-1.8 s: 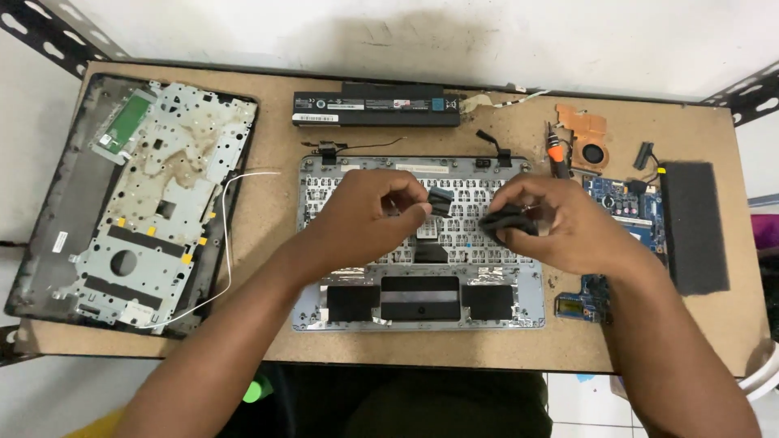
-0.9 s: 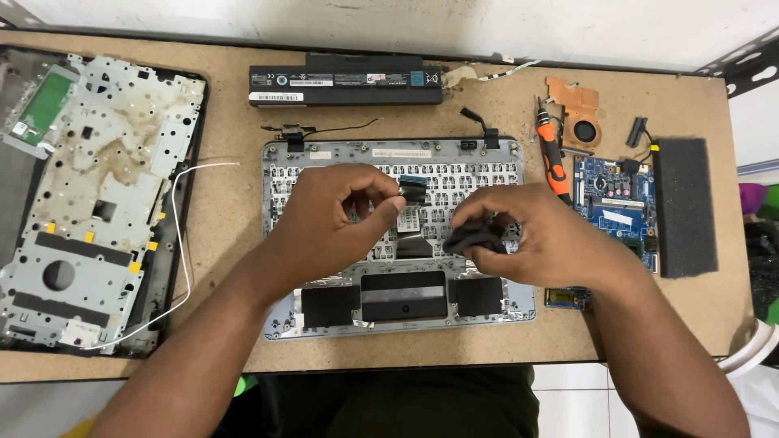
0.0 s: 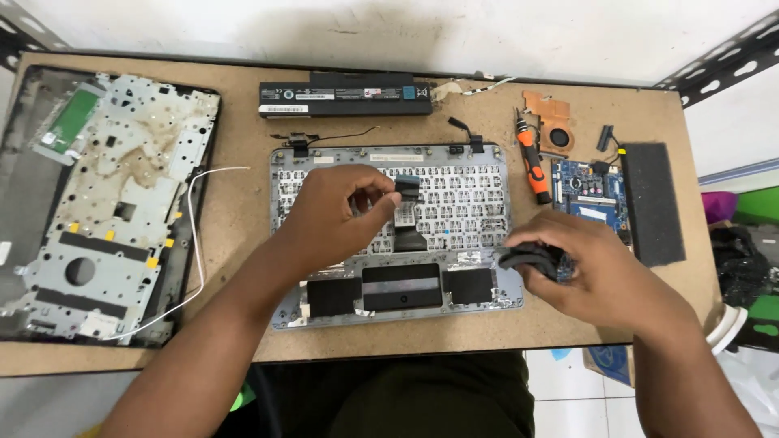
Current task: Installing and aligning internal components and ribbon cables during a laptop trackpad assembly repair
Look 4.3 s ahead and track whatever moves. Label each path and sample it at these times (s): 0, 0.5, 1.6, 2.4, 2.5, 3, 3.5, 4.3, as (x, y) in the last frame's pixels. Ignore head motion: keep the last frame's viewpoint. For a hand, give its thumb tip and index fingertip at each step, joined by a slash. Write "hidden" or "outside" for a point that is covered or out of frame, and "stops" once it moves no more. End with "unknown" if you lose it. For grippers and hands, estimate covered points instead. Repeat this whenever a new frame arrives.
black cleaning cloth: (533, 259) (514, 304) (506, 301) (467, 276) (473, 274) (488, 256) (513, 276) (469, 272)
black keyboard ribbon cable: (407, 191) (411, 242) stops
left hand: (397, 197)/(394, 208) (371, 230)/(371, 215) outside/(507, 411) (388, 287)/(388, 278) (375, 270)/(377, 259) (371, 249)/(380, 229) (390, 251)/(398, 216) (382, 215)/(390, 197)
right hand: (520, 270)/(502, 249) (495, 310)/(488, 289) (493, 298)/(495, 287) (462, 270)/(450, 255) (465, 270)/(449, 258) (473, 258)/(461, 245) (505, 268)/(504, 256) (453, 271)/(446, 254)

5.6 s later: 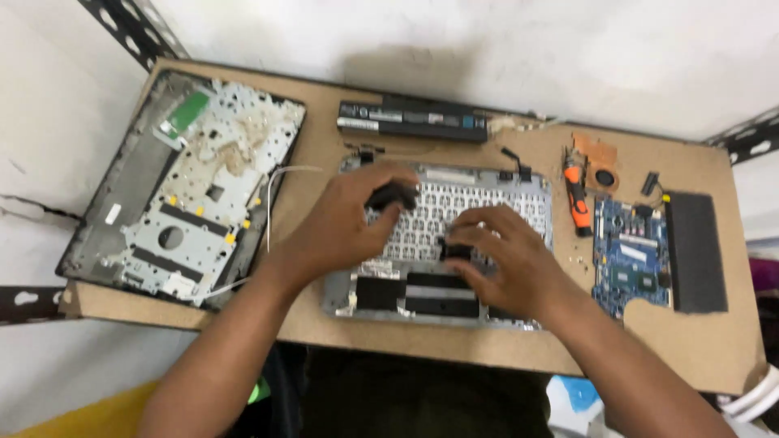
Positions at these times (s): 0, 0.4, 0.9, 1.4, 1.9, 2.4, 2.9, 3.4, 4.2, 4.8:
black cleaning cloth: (392, 196) (376, 212) (399, 263) (387, 268) (390, 275) (384, 272) (352, 270) (375, 264) (431, 204) (434, 223)
left hand: (403, 204)/(425, 179) (383, 223)/(394, 195) (406, 271)/(422, 252) (380, 277)/(400, 261) (383, 287)/(403, 275) (372, 287)/(391, 277) (349, 285)/(363, 268) (373, 277)/(384, 269) (426, 200)/(447, 193) (430, 225)/(443, 223)
right hand: (444, 257)/(445, 240) (466, 249)/(455, 226) (469, 247)/(455, 229) (466, 248)/(454, 236) (466, 247)/(453, 235) (466, 247)/(455, 234) (465, 247)/(454, 234) (469, 248)/(453, 237) (463, 251)/(449, 242) (475, 253)/(467, 233)

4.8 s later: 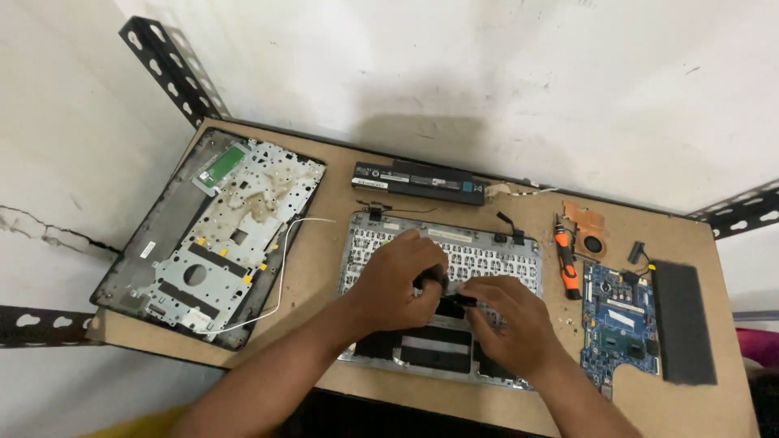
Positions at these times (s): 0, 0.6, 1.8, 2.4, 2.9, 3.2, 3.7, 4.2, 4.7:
black cleaning cloth: (431, 279) (427, 267) (463, 279) (518, 271) (533, 272) (536, 276) (528, 274) (547, 263) (549, 260)
black keyboard ribbon cable: (455, 303) (457, 303) hidden (460, 306) (464, 303) (469, 296) (462, 303) stops
left hand: (427, 280)/(439, 279) (428, 272)/(448, 254) (466, 294)/(475, 248) (448, 322)/(470, 280) (453, 310)/(465, 298) (465, 311)/(468, 294) (462, 321)/(466, 297) (457, 306)/(465, 297) (462, 302)/(470, 291)
right hand: (468, 308)/(462, 289) (476, 305)/(468, 297) (468, 310)/(476, 270) (512, 272)/(514, 266) (532, 262)/(527, 253) (528, 273)/(527, 271) (525, 274)/(520, 264) (546, 267)/(541, 245) (565, 253)/(542, 236)

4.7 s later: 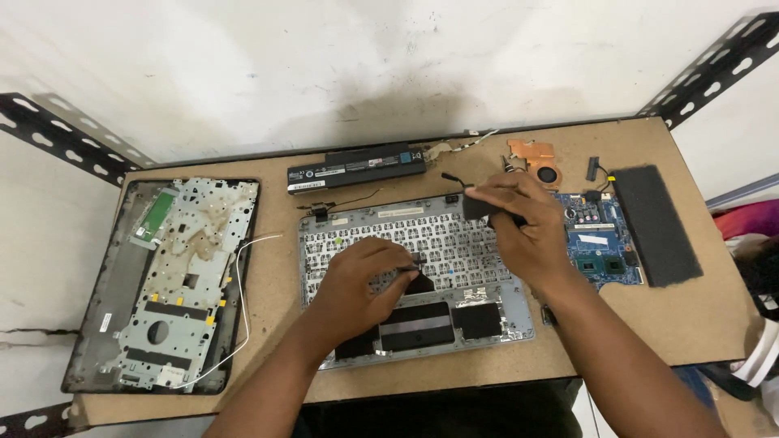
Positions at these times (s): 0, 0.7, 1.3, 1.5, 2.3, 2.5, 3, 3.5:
black cleaning cloth: (487, 207) (482, 203) (492, 199) (498, 198) (490, 206) (500, 203) (505, 216) (508, 213)
black keyboard ribbon cable: (413, 273) (405, 258) (404, 257) (405, 259) (405, 257) (406, 259) (404, 260) (399, 261)
left hand: (414, 276)/(419, 262) (403, 262)/(408, 249) (402, 261)/(408, 250) (403, 263)/(411, 253) (405, 258)/(412, 249) (406, 260)/(411, 250) (404, 263)/(410, 252) (398, 265)/(407, 252)
right hand: (502, 195)/(472, 185) (469, 212)/(471, 202) (485, 210)/(494, 183) (491, 203)/(503, 180) (485, 197)/(486, 170) (494, 199)/(494, 183) (488, 221)/(497, 211) (500, 213)/(503, 200)

